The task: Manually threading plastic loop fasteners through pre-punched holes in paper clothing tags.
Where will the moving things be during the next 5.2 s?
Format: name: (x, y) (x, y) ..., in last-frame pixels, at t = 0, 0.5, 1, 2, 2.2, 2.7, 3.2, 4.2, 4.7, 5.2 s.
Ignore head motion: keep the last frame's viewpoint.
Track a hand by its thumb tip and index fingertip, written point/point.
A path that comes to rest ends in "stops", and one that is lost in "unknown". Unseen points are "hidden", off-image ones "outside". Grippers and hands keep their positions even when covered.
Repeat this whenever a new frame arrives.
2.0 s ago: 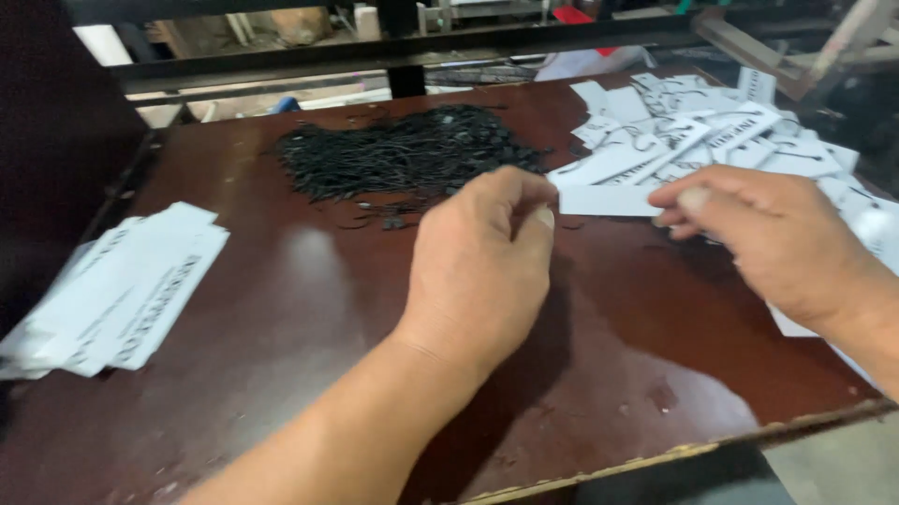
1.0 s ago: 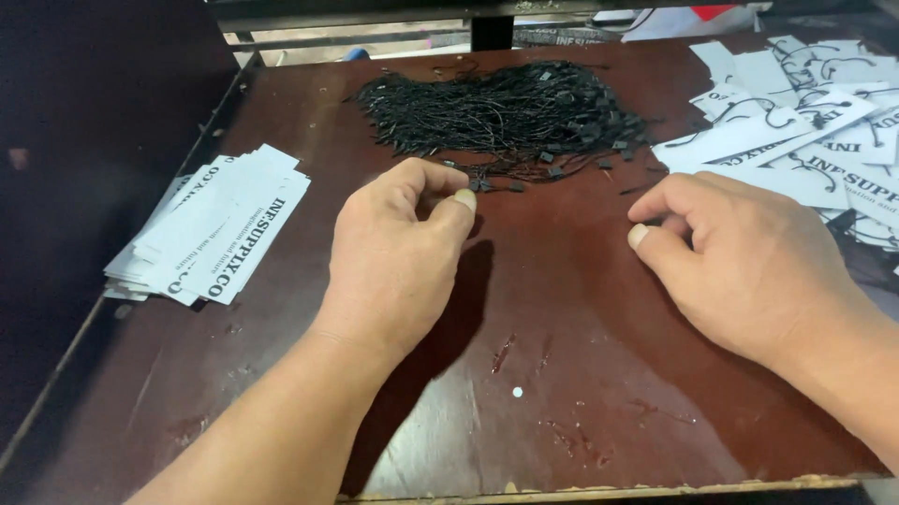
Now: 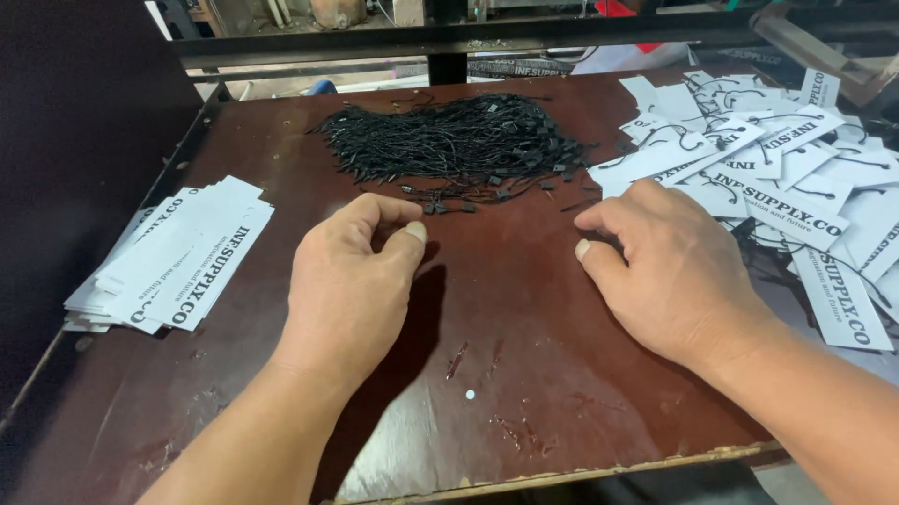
left hand: (408, 234)/(426, 233) (441, 244)/(442, 227) (438, 246)/(446, 233) (437, 244)/(444, 238) (437, 244)/(442, 235) (519, 206)/(541, 151) (472, 180)/(487, 190) (427, 201)/(441, 195) (426, 209)/(441, 198) (437, 212)/(459, 201)
right hand: (593, 245)/(585, 228) (568, 206)/(558, 177) (566, 197)/(584, 217) (573, 203)/(584, 215) (576, 186)/(591, 199) (571, 209)/(562, 195) (636, 164)/(620, 152) (621, 186)/(599, 181) (601, 193)/(588, 187) (581, 179)/(565, 153)

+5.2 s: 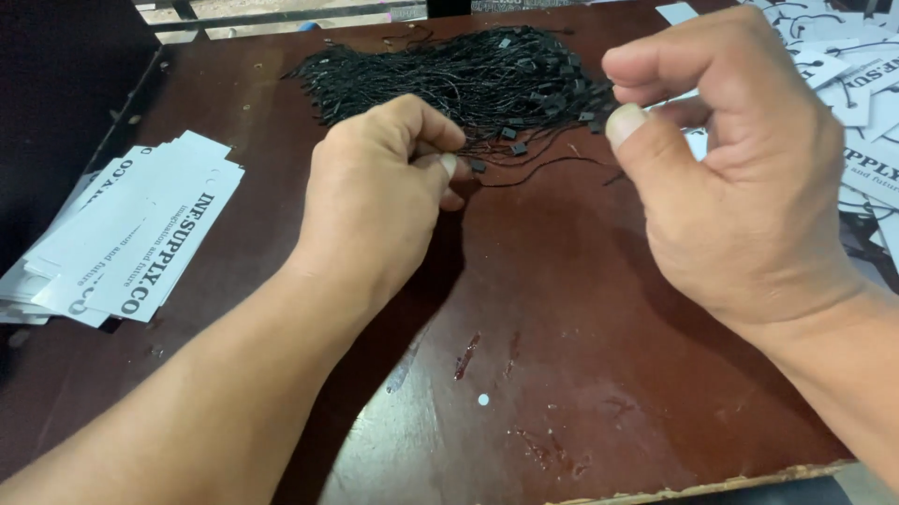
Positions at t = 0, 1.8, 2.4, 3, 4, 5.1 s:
left hand: (435, 169)/(462, 155) (475, 149)/(484, 127) (490, 153)/(501, 143) (484, 156)/(502, 153) (503, 134)/(492, 164) (512, 137)/(499, 176)
right hand: (623, 123)/(605, 85) (582, 124)/(558, 74) (523, 151)/(530, 159) (518, 159)/(530, 168) (549, 140)/(532, 135) (521, 144)/(526, 139)

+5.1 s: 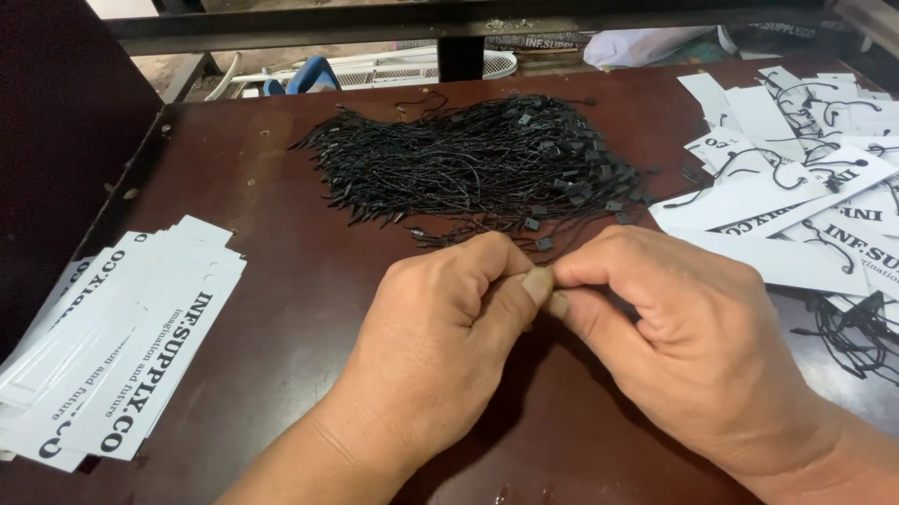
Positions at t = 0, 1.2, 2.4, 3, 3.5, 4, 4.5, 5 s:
white printed paper tag: (166, 355) (178, 328) (113, 308) (459, 339) (577, 336) (621, 344) (635, 360) (625, 287)
black loop fastener string: (549, 281) (604, 351) (605, 352) (605, 341) (627, 339) (590, 265) (583, 253) (577, 241)
left hand: (537, 274)/(521, 313) (199, 307)/(143, 302) (137, 225)/(134, 264) (463, 266)/(470, 285) (576, 283)/(612, 258) (564, 253)/(571, 268) (553, 251)/(550, 280) (523, 233)/(523, 252)
right hand: (549, 291)/(555, 288) (582, 269)/(588, 288) (586, 266)/(586, 283) (585, 262)/(585, 278) (597, 241)/(600, 261) (583, 247)/(570, 270) (606, 260)/(566, 280) (623, 239)/(600, 226)

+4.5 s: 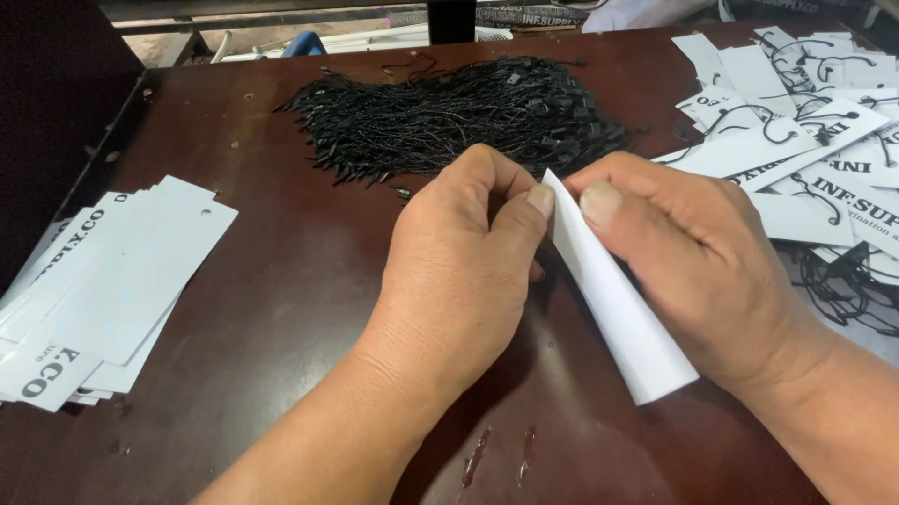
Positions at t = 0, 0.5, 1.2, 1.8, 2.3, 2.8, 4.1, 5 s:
white printed paper tag: (615, 295) (609, 229) (645, 211) (688, 160) (857, 79) hidden (876, 158) (876, 158)
black loop fastener string: (561, 181) (555, 168) (619, 129) (680, 95) outside hidden (849, 106) (849, 106)
left hand: (537, 196)/(534, 225) (507, 178)/(506, 196) (425, 155)/(426, 175) (424, 156)/(411, 175) (476, 167)/(473, 183) (484, 169)/(476, 182) (482, 192)/(478, 203) (483, 200)/(486, 213)
right hand: (590, 202)/(552, 229) (609, 186)/(587, 175) (650, 163)/(642, 145) (673, 147)/(698, 87) (851, 66)/(838, 66) unknown

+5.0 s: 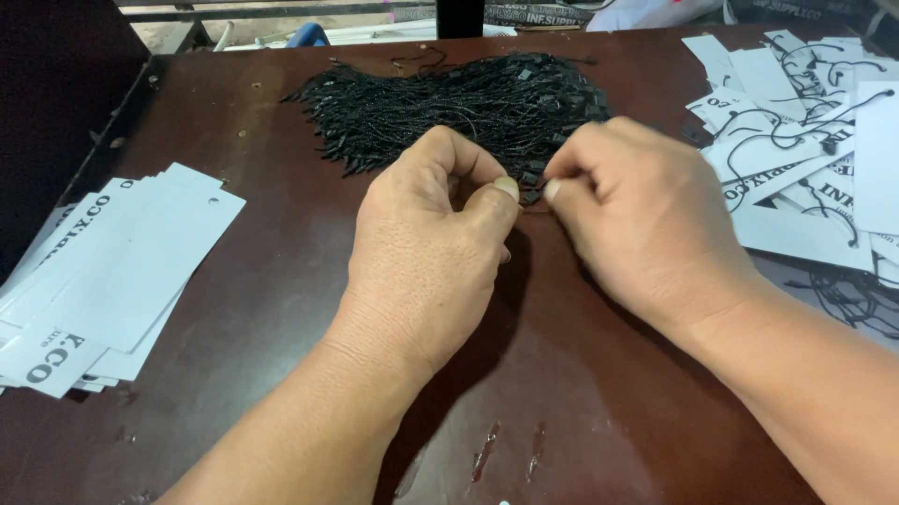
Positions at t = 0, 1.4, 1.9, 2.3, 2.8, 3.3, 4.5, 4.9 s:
black loop fastener string: hidden (531, 203) (530, 201) (538, 203) (559, 201) (556, 207) (519, 201) (505, 195)
left hand: (500, 191)/(502, 204) (501, 199)/(508, 206) (502, 199)/(507, 207) (502, 199)/(507, 206) (503, 197)/(505, 197) (535, 223)/(554, 208) (496, 168)/(496, 186) (477, 170)/(497, 164)
right hand: (565, 181)/(565, 191) (550, 193)/(559, 203) (548, 196)/(556, 206) (556, 181)/(567, 192) (585, 178)/(576, 170) (571, 200)/(566, 191) (784, 149)/(800, 122) (753, 146)/(767, 123)

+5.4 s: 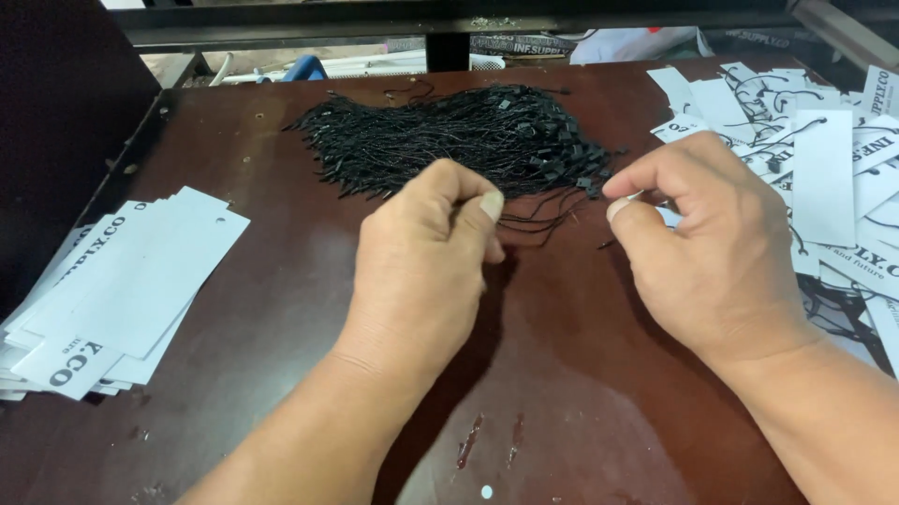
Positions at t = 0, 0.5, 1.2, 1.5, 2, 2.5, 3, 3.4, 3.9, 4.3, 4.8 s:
black loop fastener string: (517, 220) (525, 229) (542, 261) (548, 283) (548, 273) (547, 265) (535, 242) (545, 264) (542, 235) (546, 239) (549, 232)
left hand: (489, 203)/(497, 221) (547, 225)/(540, 159) (551, 228)/(549, 199) (552, 229)/(545, 204) (576, 241)/(556, 230) (514, 215)/(526, 225) (498, 235)/(500, 180) (522, 261)/(535, 109) (532, 239)/(530, 157) (502, 213)/(503, 186) (503, 215)/(502, 190)
right hand: (636, 204)/(616, 200) (545, 270)/(535, 248) (550, 272)/(530, 229) (564, 274)/(545, 279) (570, 302)/(552, 311) (575, 220)/(561, 227) (557, 246)/(534, 199) (540, 274)/(537, 286) (543, 247)/(543, 259) (554, 248)/(528, 216) (599, 190)/(578, 218)

